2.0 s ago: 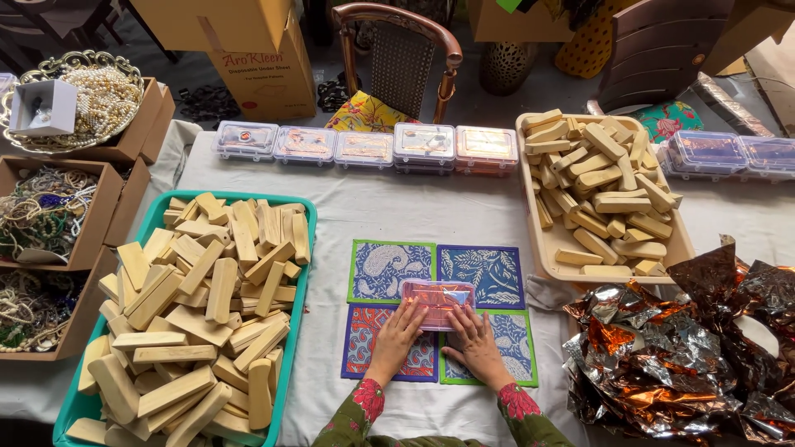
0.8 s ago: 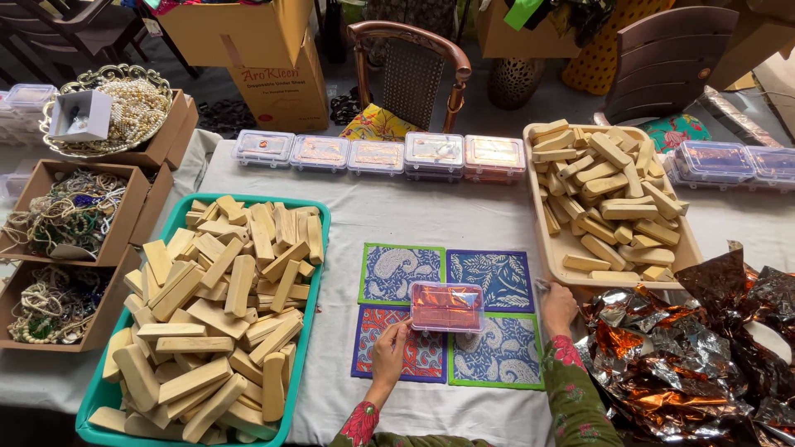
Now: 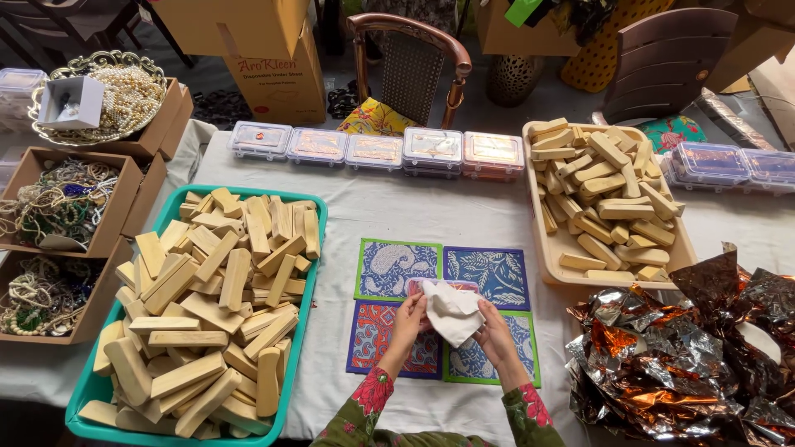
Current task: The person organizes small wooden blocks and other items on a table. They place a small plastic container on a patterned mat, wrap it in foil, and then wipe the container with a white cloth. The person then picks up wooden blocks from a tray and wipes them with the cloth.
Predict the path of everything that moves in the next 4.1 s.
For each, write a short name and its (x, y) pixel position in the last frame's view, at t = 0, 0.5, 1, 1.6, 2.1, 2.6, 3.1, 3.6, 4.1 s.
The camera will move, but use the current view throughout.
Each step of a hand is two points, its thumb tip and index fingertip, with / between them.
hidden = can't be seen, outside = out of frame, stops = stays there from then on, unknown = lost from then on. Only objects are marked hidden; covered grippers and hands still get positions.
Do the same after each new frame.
clear plastic box with copper foil inside: (445, 291) (445, 291) (445, 291) (429, 296) (449, 297) (427, 298) (436, 294) (434, 304) (430, 297)
white cloth: (452, 312) (450, 295) (443, 298) (443, 304) (428, 297) (443, 296) (450, 314) (439, 295) (453, 296)
left hand: (424, 297)/(427, 291) (415, 300)/(407, 297) (441, 341)/(437, 315) (406, 311)/(402, 298) stops
right hand: (481, 301)/(474, 298) (471, 308)/(496, 284) (468, 291)/(479, 265) (435, 314)/(433, 289) (411, 310)/(416, 283) (433, 305)/(445, 278) (434, 329)/(435, 301) (419, 300)/(431, 273) (444, 311)/(452, 284)

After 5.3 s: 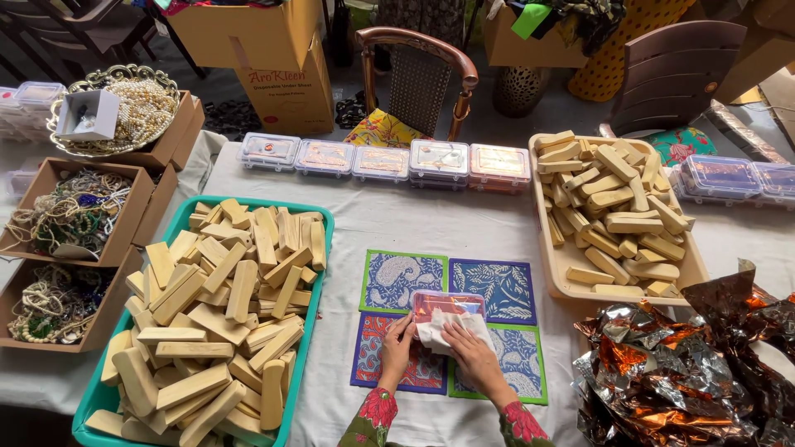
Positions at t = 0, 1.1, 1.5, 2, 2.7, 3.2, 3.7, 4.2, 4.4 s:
white cloth: (452, 332) (448, 305) (468, 322) (471, 301) (431, 319) (506, 309) (552, 329) stops
left hand: (412, 323)/(410, 311) (413, 322)/(411, 311) (414, 321)/(411, 310) (413, 321)/(411, 309) (410, 324)/(410, 314) (413, 323)/(411, 311) (413, 323)/(410, 310) (414, 325)/(411, 312) (416, 343)/(410, 330)
right hand: (448, 346)/(441, 325) (436, 318)/(438, 295) (457, 331)/(456, 311) (476, 305)/(486, 290) (427, 336)/(414, 317) (513, 328)/(504, 308) (530, 322)/(560, 315) (474, 338)/(485, 326) (474, 340)/(486, 328)

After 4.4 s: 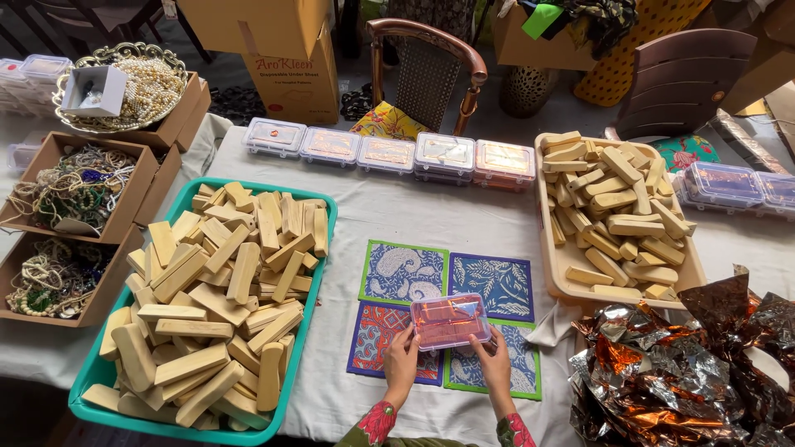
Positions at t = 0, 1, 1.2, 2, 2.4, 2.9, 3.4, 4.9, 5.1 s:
clear plastic box with copper foil inside: (450, 322) (442, 288) (436, 290) (378, 196) (374, 159) (381, 144) stops
left hand: (415, 335)/(409, 322) (410, 328)/(411, 315) (417, 318)/(415, 314) (364, 212)/(353, 217) (361, 171)/(351, 178) (370, 155)/(350, 164) (374, 154)/(348, 159) (449, 352)/(444, 324) (448, 354)/(445, 326)
right hand: (473, 335)/(485, 324) (478, 301)/(482, 303) (471, 302)/(476, 304) (447, 315)/(454, 299) (446, 329)/(454, 313) (444, 325)/(451, 307) (446, 321)/(454, 304) (519, 337)/(541, 323) (521, 340)/(544, 330)

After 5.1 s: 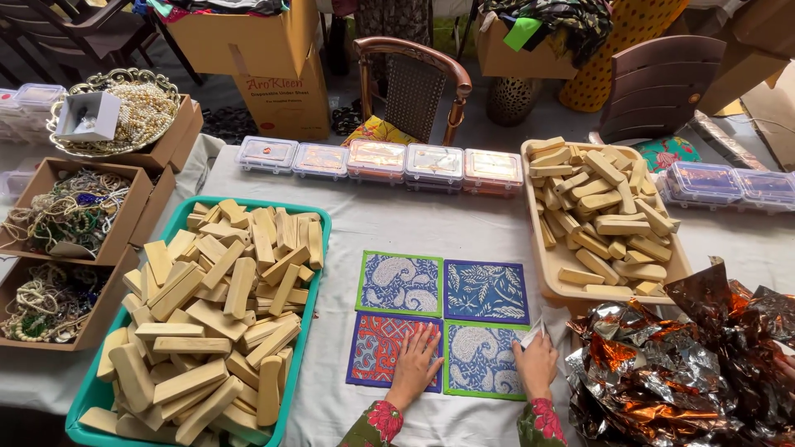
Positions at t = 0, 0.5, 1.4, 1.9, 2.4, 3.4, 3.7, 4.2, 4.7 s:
white cloth: (538, 333) (448, 316) (445, 340) (443, 340) (442, 342) (450, 328) stops
left hand: (443, 359)/(439, 331) (415, 324)/(433, 320) (432, 381)/(431, 363) (432, 378)/(430, 372) (425, 359)/(421, 357) (449, 341)/(450, 313) (454, 351)/(452, 318) stops
right hand: (514, 342)/(537, 330) (490, 322)/(473, 312) (461, 363)/(460, 349) (458, 381)/(454, 362) (458, 380)/(455, 356) (465, 339)/(479, 318) (507, 300)/(527, 280) (559, 236)/(578, 213) (562, 232)/(577, 223)

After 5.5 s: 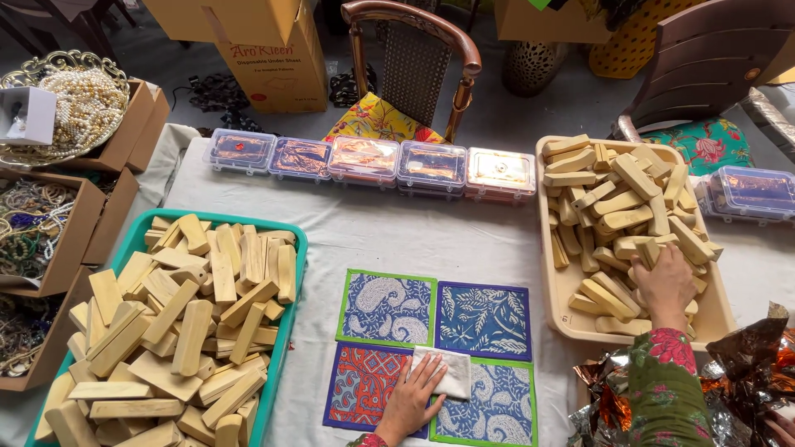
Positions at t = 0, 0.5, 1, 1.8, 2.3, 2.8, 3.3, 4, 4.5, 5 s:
white cloth: (443, 372) (444, 371) (444, 373) (442, 369) (441, 376) (351, 369) (464, 388) (446, 376) (432, 394) (463, 388)
pale wooden block: hidden hidden hidden hidden (560, 277) (409, 398) (400, 406) (449, 400) (426, 377) (440, 388)
pale wooden block: hidden hidden hidden hidden (561, 268) (428, 369) stops
left hand: (445, 398)/(445, 366) (444, 397)/(445, 364) (444, 398)/(445, 365) (443, 396)/(444, 364) (440, 394)/(438, 387) (344, 373)/(349, 375) (442, 415)/(442, 401) (446, 428)/(444, 406) (434, 421)/(420, 389) (410, 388)/(416, 375)
right hand: (630, 264)/(656, 257) (603, 302)/(607, 285) (626, 284)/(613, 242) (580, 294)/(596, 261) (540, 280)/(565, 255) (413, 405)/(425, 351) (484, 371)/(467, 350) (479, 370)/(454, 351) (441, 379)/(431, 362) (464, 371)/(455, 363)

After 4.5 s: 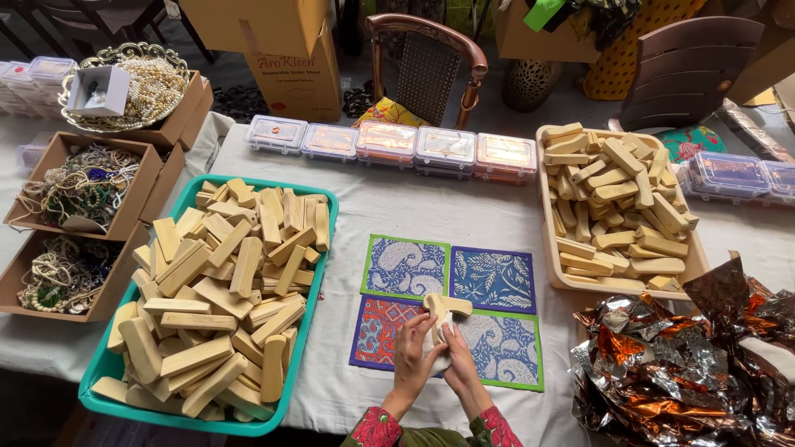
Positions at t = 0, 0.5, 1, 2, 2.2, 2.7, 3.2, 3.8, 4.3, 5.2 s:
white cloth: (442, 338) (470, 333) (433, 344) (484, 321) (448, 331) (458, 345) (474, 318) (443, 339) (478, 321) (461, 338)
pale wooden block: (439, 317) (450, 330) (434, 332) (481, 338) (453, 331) (442, 333) (466, 337) (436, 319) (477, 343) (451, 325)
left hand: (446, 347)/(436, 317) (425, 323)/(430, 316) (445, 369)/(417, 314) (469, 361)/(462, 332) (464, 358)/(440, 315) (435, 344)/(433, 306) (444, 346)/(446, 337) (440, 345)/(411, 294) (466, 365)/(468, 352) (428, 318)/(398, 284)
right hand: (451, 323)/(442, 312) (471, 317)/(463, 314) (447, 329)/(436, 319) (495, 310)/(485, 304) (463, 314)/(453, 306) (456, 326)/(447, 322) (490, 313)/(480, 302) (446, 327)/(438, 318) (492, 313)/(477, 307) (471, 320)/(461, 317)

